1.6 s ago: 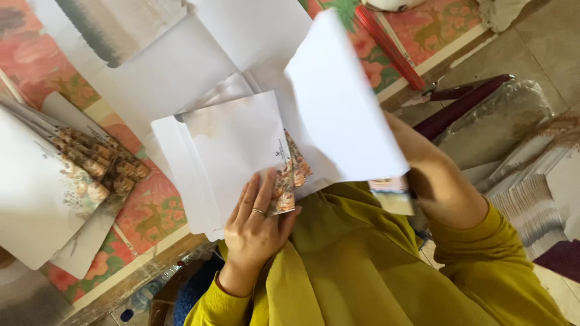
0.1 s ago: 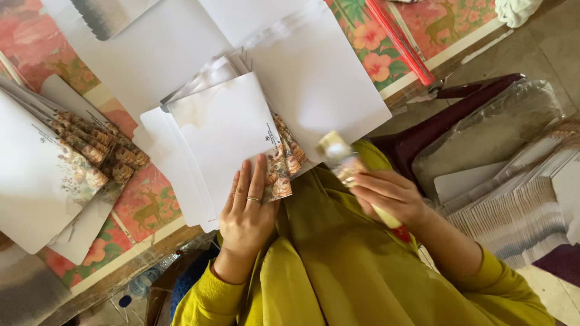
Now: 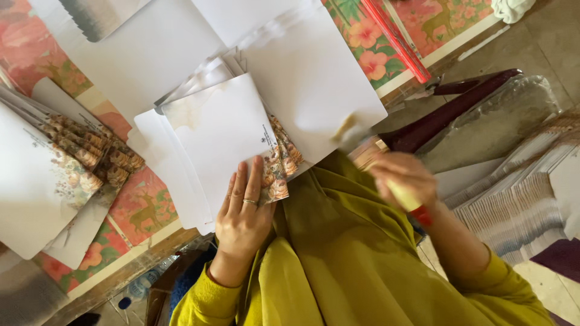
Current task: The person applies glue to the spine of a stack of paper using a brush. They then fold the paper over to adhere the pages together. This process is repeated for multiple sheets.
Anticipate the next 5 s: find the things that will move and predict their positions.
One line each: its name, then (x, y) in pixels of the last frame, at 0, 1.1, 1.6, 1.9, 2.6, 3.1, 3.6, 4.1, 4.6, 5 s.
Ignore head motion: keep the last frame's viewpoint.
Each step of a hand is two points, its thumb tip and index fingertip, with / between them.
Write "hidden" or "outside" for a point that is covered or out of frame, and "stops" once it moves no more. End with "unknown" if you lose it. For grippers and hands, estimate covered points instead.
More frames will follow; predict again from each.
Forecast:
yellow glue brush with red tip: (385, 172) (374, 180) (327, 164) (482, 126) (378, 171) (395, 165) (389, 163) (299, 155) (333, 153) (312, 71)
bunch of folded floral envelopes: (216, 145) (224, 147) (211, 140) (184, 142) (207, 144) (197, 138) (210, 143) (151, 141) (218, 139) (217, 147)
white floral envelope sheet: (299, 95) (314, 106) (282, 143) hidden hidden hidden hidden hidden hidden hidden
white floral envelope sheet: hidden hidden hidden (295, 91) (295, 91) (295, 91) (315, 102) (243, 135) (281, 123) (278, 118)
left hand: (278, 187)/(269, 175) (281, 193)/(271, 175) (276, 226)/(251, 198) (217, 204)/(217, 205) (270, 184)/(256, 170) (272, 182)/(256, 172) (270, 189)/(261, 182) (178, 244)/(178, 203) (253, 191)/(253, 176) (245, 201)/(260, 190)
right hand: (379, 173)/(373, 168) (333, 128)/(332, 139) (304, 148)/(294, 119) (485, 100)/(458, 88) (371, 176)/(367, 171) (384, 172)/(381, 168) (380, 115)/(361, 111) (291, 154)/(282, 111) (307, 152)/(299, 137) (269, 52)/(253, 45)

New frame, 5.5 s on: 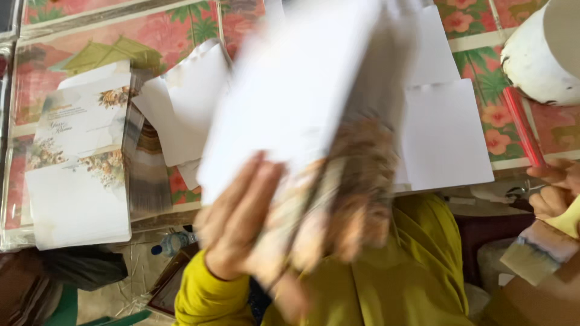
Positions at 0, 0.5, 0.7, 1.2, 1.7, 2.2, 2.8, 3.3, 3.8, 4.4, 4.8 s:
yellow glue brush with red tip: (564, 226) (546, 240) (545, 239) (555, 243) (560, 244) outside outside outside outside outside (515, 270)
bunch of folded floral envelopes: (304, 136) (205, 103) (214, 106) (204, 113) stops
white floral envelope sheet: (426, 136) (426, 136) (426, 136) (426, 136) (409, 130) (402, 78) (425, 75) (425, 75) (425, 75) (414, 145) (423, 141)
left hand: (322, 285)/(293, 189) (256, 124)/(260, 89) (268, 104)/(295, 69) (349, 105)/(347, 89) (369, 95)/(354, 88) (353, 21)/outside outside (325, 7)/outside (333, 16)/(327, 0) (370, 55)/(368, 26) (408, 204)/(426, 173)
right hand: (568, 188)/(533, 167) (553, 199)/(534, 189) (565, 198)/(547, 191) (574, 209)/(555, 203) outside/(567, 207) outside outside outside outside outside (498, 272)/(501, 266)

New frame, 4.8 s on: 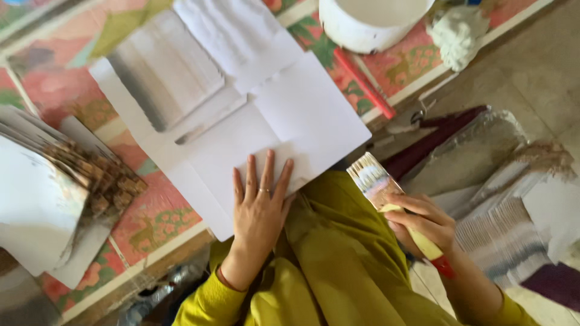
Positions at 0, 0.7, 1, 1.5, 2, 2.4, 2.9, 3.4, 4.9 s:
yellow glue brush with red tip: (399, 215) (363, 227) (405, 197) (387, 214) (419, 173) (320, 171) (312, 174) (419, 138) (421, 184)
white floral envelope sheet: (272, 136) (280, 138) (280, 138) (280, 138) (278, 139) (261, 153) (245, 164) (215, 159) (209, 174)
left hand: (296, 195)/(293, 162) (294, 195)/(302, 170) (295, 197)/(301, 171) (292, 194)/(299, 169) (288, 200)/(286, 167) (278, 193)/(282, 178) (221, 188)/(200, 163) (240, 203)/(270, 193) (277, 204)/(267, 197)
right hand: (389, 221)/(388, 216) (360, 231)/(356, 229) (397, 202)/(396, 196) (383, 212)/(383, 209) (404, 153)/(393, 156) (299, 167)/(295, 153) (296, 172)/(289, 161) (405, 116)/(391, 108) (411, 174)/(404, 170)

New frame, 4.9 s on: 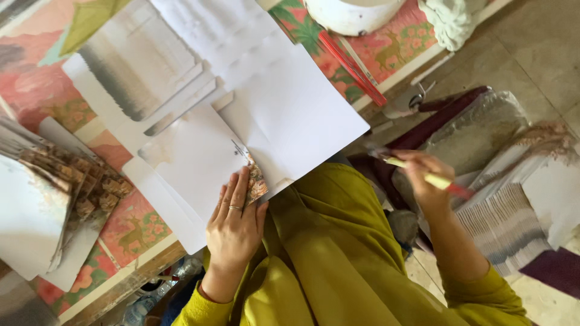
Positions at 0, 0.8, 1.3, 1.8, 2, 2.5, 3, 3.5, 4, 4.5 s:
yellow glue brush with red tip: (417, 172) (292, 174) (343, 169) (389, 183) (349, 205) (361, 199) (402, 162) (285, 175) (401, 141) (367, 190)
white floral envelope sheet: (195, 172) (148, 171) (224, 178) (181, 168) (187, 166) (183, 170) (193, 168) (171, 162) (200, 163) (193, 168)
white floral envelope sheet: (281, 122) (236, 161) (276, 159) hidden hidden hidden hidden hidden hidden hidden
white floral envelope sheet: hidden hidden hidden (274, 119) (277, 121) (277, 121) (289, 120) (229, 156) hidden hidden
white floral envelope sheet: hidden hidden hidden hidden hidden hidden hidden hidden (264, 100) (279, 109)
left hand: (266, 200)/(256, 193) (170, 247)/(159, 204) (272, 215)/(280, 205) (270, 196)/(254, 195) (272, 195)/(253, 193) (269, 196)/(252, 202) (265, 201)/(257, 198) (196, 222)/(201, 220) (247, 214)/(242, 204) (268, 196)/(260, 184)
right hand: (407, 162)/(400, 158) (287, 178)/(278, 139) (326, 162)/(315, 151) (386, 198)/(384, 186) (343, 209)/(338, 203) (350, 204)/(348, 196) (386, 136)/(372, 134) (280, 172)/(270, 138) (384, 114)/(375, 102) (362, 202)/(359, 201)

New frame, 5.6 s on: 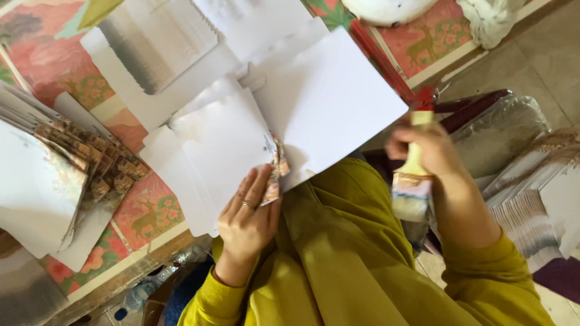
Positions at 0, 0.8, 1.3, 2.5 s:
yellow glue brush with red tip: (417, 158) (336, 166) (440, 167) (432, 175)
white floral envelope sheet: (217, 158) (237, 158) (199, 146) (207, 155)
white floral envelope sheet: (322, 109) (295, 148) hidden hidden
white floral envelope sheet: hidden (314, 87) (301, 101) (310, 109)
left hand: (282, 191)/(276, 184) (287, 202)/(285, 192) (279, 186)/(258, 161) (285, 188)/(266, 181)
right hand: (399, 129)/(390, 135) (311, 160)/(298, 145) (465, 174)/(438, 159) (426, 165)/(417, 164)

